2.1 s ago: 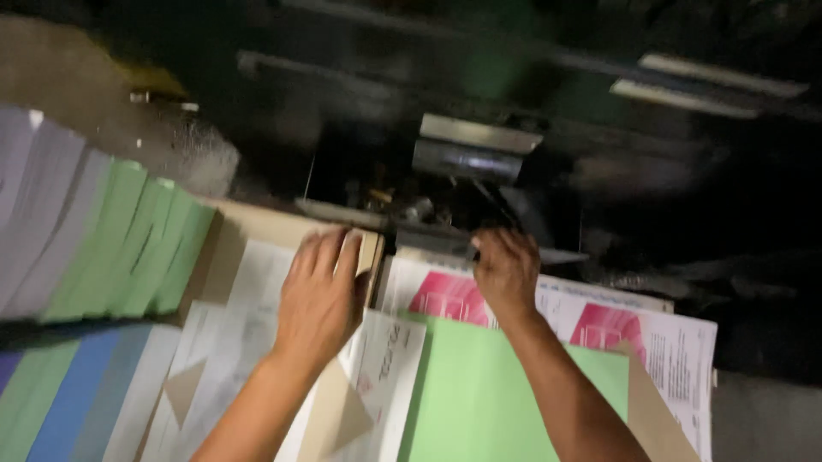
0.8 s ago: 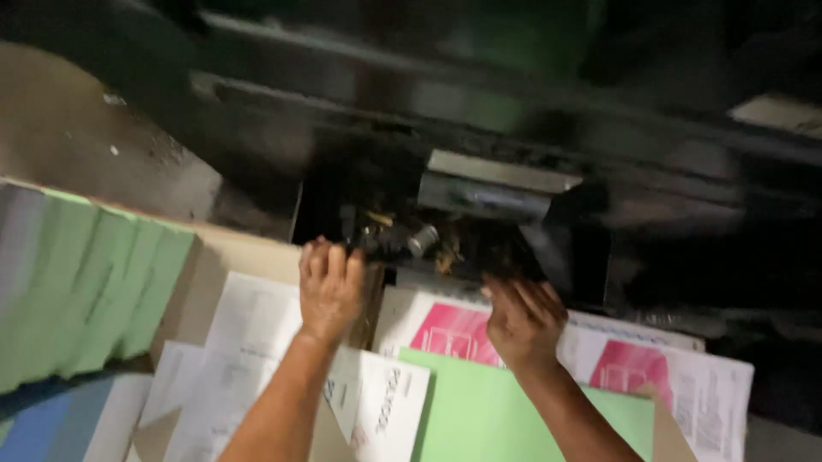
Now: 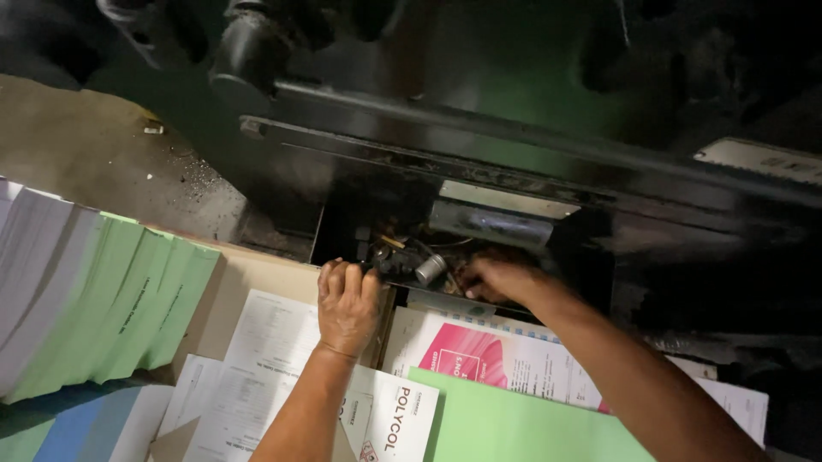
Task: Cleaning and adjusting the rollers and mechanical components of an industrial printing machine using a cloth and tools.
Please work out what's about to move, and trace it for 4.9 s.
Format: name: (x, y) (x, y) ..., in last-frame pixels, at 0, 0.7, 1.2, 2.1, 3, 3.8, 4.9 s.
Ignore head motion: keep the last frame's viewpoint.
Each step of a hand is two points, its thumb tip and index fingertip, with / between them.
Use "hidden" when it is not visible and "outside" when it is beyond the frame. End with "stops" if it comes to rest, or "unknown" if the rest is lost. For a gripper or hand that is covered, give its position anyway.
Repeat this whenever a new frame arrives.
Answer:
small silver metal cylinder: (432, 268) (432, 268) (421, 268) hidden (450, 272) stops
bent metal rod: (429, 252) (432, 250) hidden hidden (399, 242) (405, 233) (415, 241)
right hand: (471, 300)/(463, 284) (441, 287)/(448, 282) (428, 272)/(421, 247) (395, 277)/(410, 255) (419, 261)/(410, 252) (422, 259)/(414, 239) (513, 257)/(534, 256)

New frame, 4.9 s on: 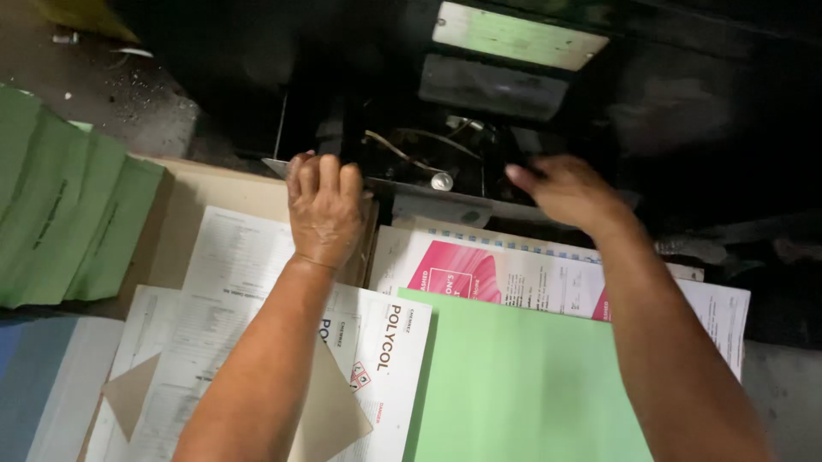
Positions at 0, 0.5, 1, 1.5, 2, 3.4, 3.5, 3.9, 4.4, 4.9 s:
grey sheet: hidden (393, 133) (383, 147) (421, 152) stops
round brass part: hidden (551, 179) (551, 179) (544, 166) (540, 158) hidden hidden hidden hidden hidden
left hand: (365, 188)/(349, 173) (359, 178)/(343, 168) (355, 195)/(358, 155) (353, 190)/(366, 173) (356, 186)/(370, 158) (361, 186)/(373, 153) (363, 183)/(373, 151) (364, 189)/(376, 157) (363, 184)/(372, 159) (363, 183)/(371, 164)
right hand: (507, 169)/(527, 171) (373, 193)/(417, 186) (402, 200)/(413, 169) (529, 159)/(540, 156) (545, 141)/(551, 152) (487, 130)/(485, 108) (477, 130)/(475, 108) (471, 129)/(472, 104) (510, 162)/(514, 136) (472, 125)/(483, 95)

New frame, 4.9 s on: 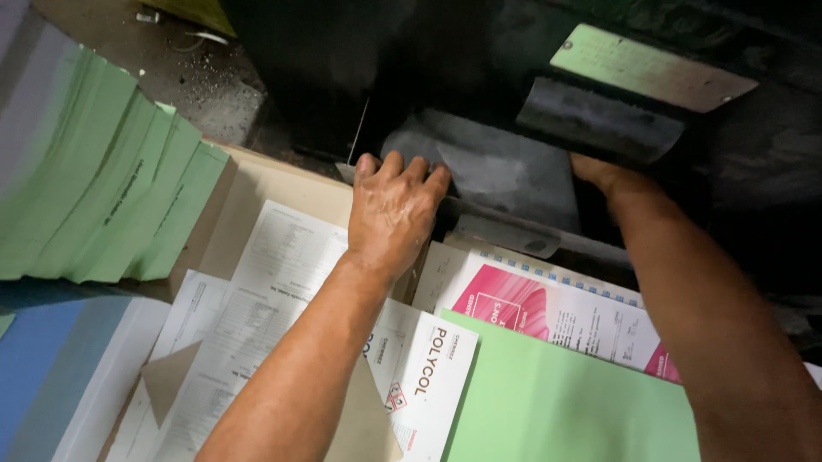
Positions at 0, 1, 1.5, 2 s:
black metal drawer: (511, 187) (529, 182) (531, 187) (526, 181)
left hand: (424, 193)/(436, 174) (424, 178)/(451, 144) (423, 172)/(451, 134) (440, 194)/(441, 117)
right hand: (542, 146)/(557, 115) (615, 216)/(618, 207) (649, 229)/(660, 233) (622, 313)/(682, 252)

